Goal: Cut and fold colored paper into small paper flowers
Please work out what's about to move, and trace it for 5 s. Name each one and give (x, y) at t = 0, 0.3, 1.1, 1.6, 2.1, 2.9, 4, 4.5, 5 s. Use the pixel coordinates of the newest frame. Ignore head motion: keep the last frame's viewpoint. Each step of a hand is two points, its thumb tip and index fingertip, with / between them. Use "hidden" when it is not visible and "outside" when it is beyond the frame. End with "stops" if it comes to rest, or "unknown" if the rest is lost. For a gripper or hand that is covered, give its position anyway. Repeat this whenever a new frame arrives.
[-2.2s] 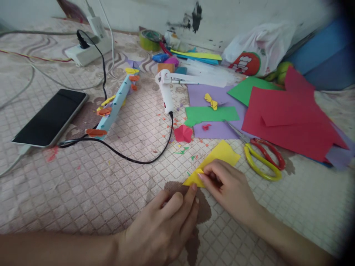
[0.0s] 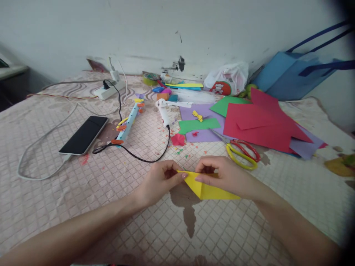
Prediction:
left hand: (188, 175)/(183, 178) (188, 174)/(183, 178) (190, 178)/(187, 179) (188, 177)/(184, 181) (187, 174)/(185, 179) (180, 164)/(186, 177) (196, 193)/(193, 196) (190, 185)/(186, 186) (185, 173)/(181, 178)
right hand: (196, 177)/(199, 179) (197, 174)/(199, 179) (197, 176)/(198, 181) (194, 178)/(194, 180) (193, 174)/(198, 180) (194, 174)/(200, 180) (194, 170)/(200, 175) (195, 173)/(200, 177) (194, 174)/(200, 179)

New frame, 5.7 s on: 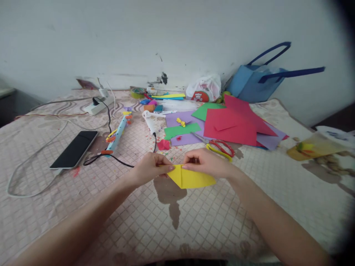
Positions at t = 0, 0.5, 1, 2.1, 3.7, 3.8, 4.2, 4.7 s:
yellow folded paper: (187, 177) (189, 147) (182, 148) (177, 133) (188, 131) (189, 132) (191, 134) (191, 135)
red and yellow scissors: (216, 147) (216, 150) (215, 149) (215, 148) (216, 183) stops
left hand: (175, 169)/(172, 171) (176, 147)/(173, 150) (173, 147)/(170, 149) (166, 144)/(162, 146) (176, 144)/(171, 146) (177, 145)/(172, 146) stops
right hand: (185, 167)/(188, 169) (211, 150)/(219, 146) (216, 133)/(210, 144) (213, 150)/(220, 146) (209, 191)/(210, 192) (209, 190)/(210, 192) (208, 189)/(206, 190) (208, 191)/(207, 190)

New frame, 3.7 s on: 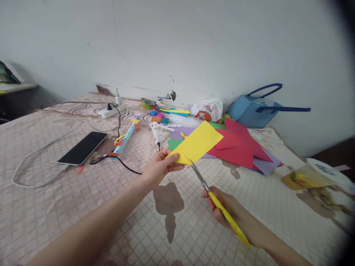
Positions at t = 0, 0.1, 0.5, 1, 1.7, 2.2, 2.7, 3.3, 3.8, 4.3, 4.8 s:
yellow folded paper: (193, 146) (194, 146) (195, 148) (195, 149) (195, 149) (187, 155) (186, 158) (193, 156) (189, 157) (184, 163) (182, 162)
red and yellow scissors: (214, 198) (213, 198) (213, 197) (214, 198) (213, 198) (213, 198) (212, 196) (209, 192) (208, 192) stops
left hand: (181, 156)/(175, 157) (181, 156)/(177, 157) (182, 158)/(177, 158) (182, 158)/(178, 158) (182, 158)/(178, 157) (182, 158)/(178, 157) (183, 160)/(180, 160) (184, 162)/(182, 161) (184, 161)/(183, 160) (184, 161)/(183, 160) (181, 160)/(179, 160)
right hand: (207, 205)/(207, 206) (207, 203)/(207, 206) (206, 202)/(204, 205) (206, 204)/(204, 204) (206, 203)/(211, 208) (207, 200)/(211, 206) (202, 204)/(209, 208) (199, 198)/(204, 203) (200, 195)/(210, 201) stops

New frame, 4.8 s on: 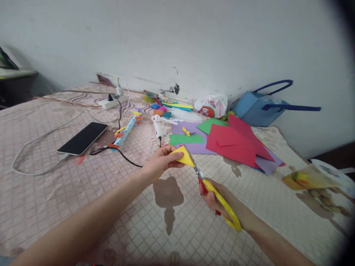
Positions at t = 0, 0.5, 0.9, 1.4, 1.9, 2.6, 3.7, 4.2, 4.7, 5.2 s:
yellow folded paper: (184, 157) (185, 160) (186, 161) (186, 161) (172, 149) (166, 144) (173, 150) (181, 160) (186, 168) (186, 166)
red and yellow scissors: (208, 186) (207, 184) (206, 183) (205, 183) (208, 188) (209, 199) (211, 196) (221, 159) stops
yellow rectangular paper offcut: hidden hidden hidden hidden (187, 160) (171, 166) (209, 139) stops
left hand: (183, 154)/(181, 154) (186, 157)/(179, 158) (186, 157)/(179, 158) (187, 157)/(183, 159) (173, 147)/(169, 148) (168, 143)/(164, 144) (175, 148)/(172, 150) (182, 158)/(178, 161) (183, 162)/(180, 163) (187, 166)/(182, 165)
right hand: (202, 191)/(203, 197) (204, 189)/(199, 194) (201, 189)/(199, 193) (197, 187)/(201, 193) (203, 193)/(205, 185) (177, 163)/(182, 157) (213, 197)/(216, 193) (197, 156)/(196, 159) (188, 167)/(192, 172) (189, 164)/(191, 171)

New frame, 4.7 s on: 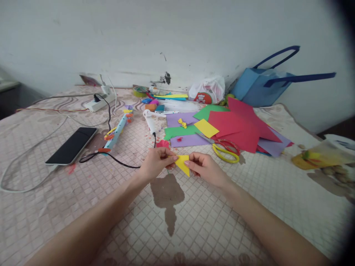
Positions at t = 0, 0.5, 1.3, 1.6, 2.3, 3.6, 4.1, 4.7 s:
yellow folded paper: (183, 163) (183, 162) (185, 159) (181, 159) (180, 156) (177, 160) (179, 162) (180, 167)
left hand: (179, 157)/(176, 159) (184, 162)/(179, 161) (180, 165)/(180, 158) (179, 170)/(178, 161) (179, 164)/(175, 162) stops
right hand: (185, 162)/(190, 167) (185, 160)/(189, 166) (193, 156)/(192, 156) (194, 158)/(188, 156) (186, 163)/(189, 165) (182, 165)/(187, 169) (181, 164)/(185, 158) (181, 163)/(185, 168)

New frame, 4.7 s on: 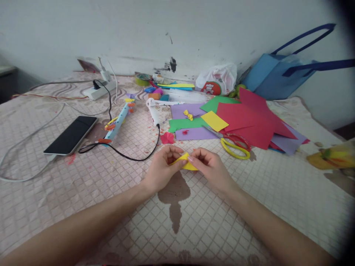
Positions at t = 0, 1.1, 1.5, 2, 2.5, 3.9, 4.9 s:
yellow folded paper: (187, 162) (189, 168) (190, 168) (191, 178) (191, 164) stops
left hand: (188, 161)/(183, 154) (189, 164)/(184, 154) (189, 164)/(184, 155) (191, 173)/(189, 159) (192, 167)/(188, 163) (183, 153)/(181, 157) (184, 155)/(183, 159)
right hand: (189, 157)/(192, 163) (189, 161)/(193, 166) (189, 161)/(194, 167) (189, 171)/(195, 173) (194, 158)/(198, 164) (195, 158)/(199, 164) (197, 159)/(199, 166)

